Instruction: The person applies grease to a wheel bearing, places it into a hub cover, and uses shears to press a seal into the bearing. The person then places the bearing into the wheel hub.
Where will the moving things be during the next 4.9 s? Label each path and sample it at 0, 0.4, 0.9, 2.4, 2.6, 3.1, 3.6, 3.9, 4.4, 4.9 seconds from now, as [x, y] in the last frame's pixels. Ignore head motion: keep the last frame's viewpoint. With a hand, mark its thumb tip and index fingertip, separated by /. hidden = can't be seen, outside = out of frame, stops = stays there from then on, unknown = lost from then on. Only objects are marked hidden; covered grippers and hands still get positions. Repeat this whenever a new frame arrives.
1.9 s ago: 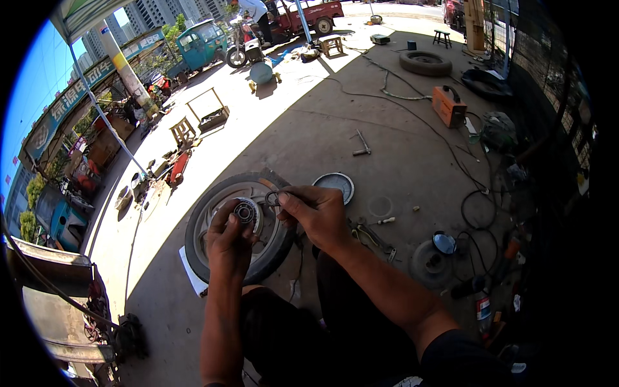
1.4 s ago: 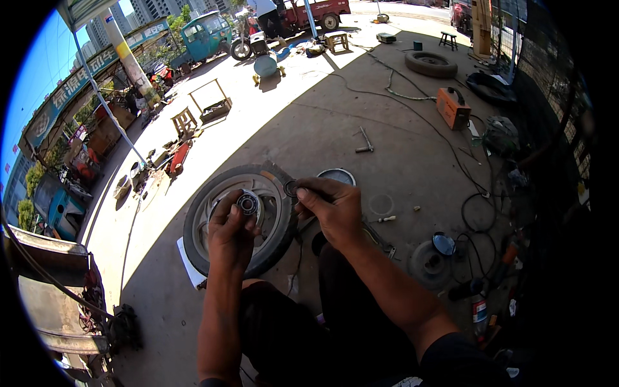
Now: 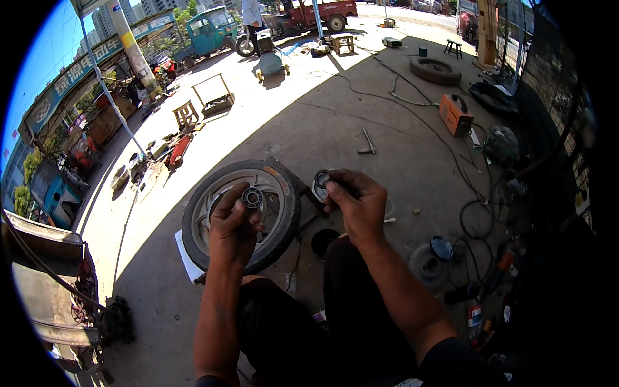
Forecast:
steel ball bearing: [252, 197] [261, 199] [264, 201] [271, 234] [272, 234] [270, 226] [270, 221] [271, 222] stops
black bearing seal ring: [323, 178] [312, 183] [304, 187] [299, 208] [297, 212] [280, 208] [267, 217] [267, 222] stops
left hand: [241, 202]/[246, 183] [249, 203]/[255, 184] [252, 203]/[259, 186] [265, 233]/[269, 226] [266, 233]/[270, 226] [261, 225]/[268, 216] [257, 220]/[270, 210] [260, 221]/[272, 210] [260, 222]/[272, 212] [267, 229]/[274, 213]
right hand: [330, 183]/[329, 175] [320, 188]/[319, 179] [311, 191]/[311, 182] [304, 207]/[305, 204] [301, 211]/[302, 208] [288, 206]/[286, 203] [279, 217]/[276, 210] [283, 225]/[278, 219] [285, 229]/[279, 225] [283, 230]/[275, 220]

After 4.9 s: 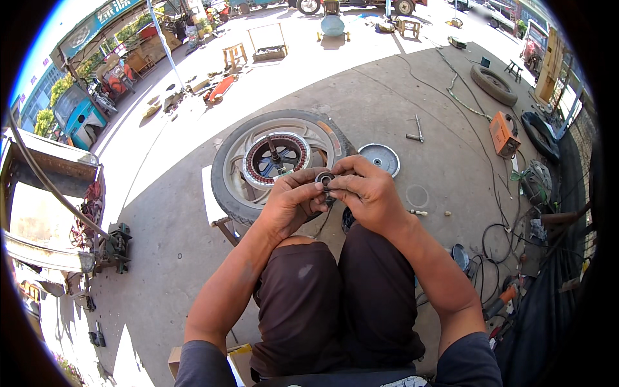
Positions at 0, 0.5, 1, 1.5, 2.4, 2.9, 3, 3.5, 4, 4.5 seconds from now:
steel ball bearing: [326, 183] [329, 184] [330, 184] [332, 186] [332, 193] [327, 186] [329, 185] [328, 184] [321, 182] [312, 201]
black bearing seal ring: [325, 180] [329, 181] [330, 182] [331, 185] [332, 192] [327, 185] [329, 184] hidden hidden hidden
left hand: [320, 185]/[329, 171] [323, 187]/[329, 173] [327, 186]/[330, 181] [328, 188]/[331, 182] [326, 188]/[332, 187] [319, 183]/[324, 176] [320, 184]/[325, 176] [323, 192]/[325, 175] [321, 195]/[320, 176] [311, 209]/[310, 194]
right hand: [339, 191]/[334, 178] [338, 185]/[335, 177] [338, 184]/[337, 177] [337, 186]/[337, 180] [338, 185]/[338, 191] [336, 190]/[334, 185] [338, 189]/[335, 183] [337, 184]/[335, 175] [350, 178]/[342, 166] [364, 171]/[357, 164]

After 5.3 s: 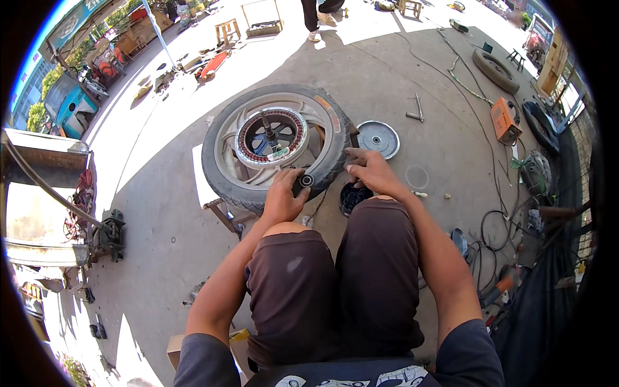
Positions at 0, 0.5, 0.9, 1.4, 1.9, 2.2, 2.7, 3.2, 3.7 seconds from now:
left hand: [307, 191]/[302, 171] [306, 195]/[298, 172] [301, 196]/[293, 175] [289, 202]/[281, 182] [262, 206]/[254, 188] [240, 203]/[237, 191] [279, 234]/[282, 223] [296, 279]/[298, 269] [289, 261]/[292, 256]
right hand: [350, 169]/[347, 151] [351, 175]/[338, 148] [350, 175]/[344, 148] [340, 153]/[346, 162] [362, 149]/[361, 155] [391, 116]/[369, 134] [356, 134]/[356, 139] [353, 148]/[367, 139] [385, 130]/[391, 139]

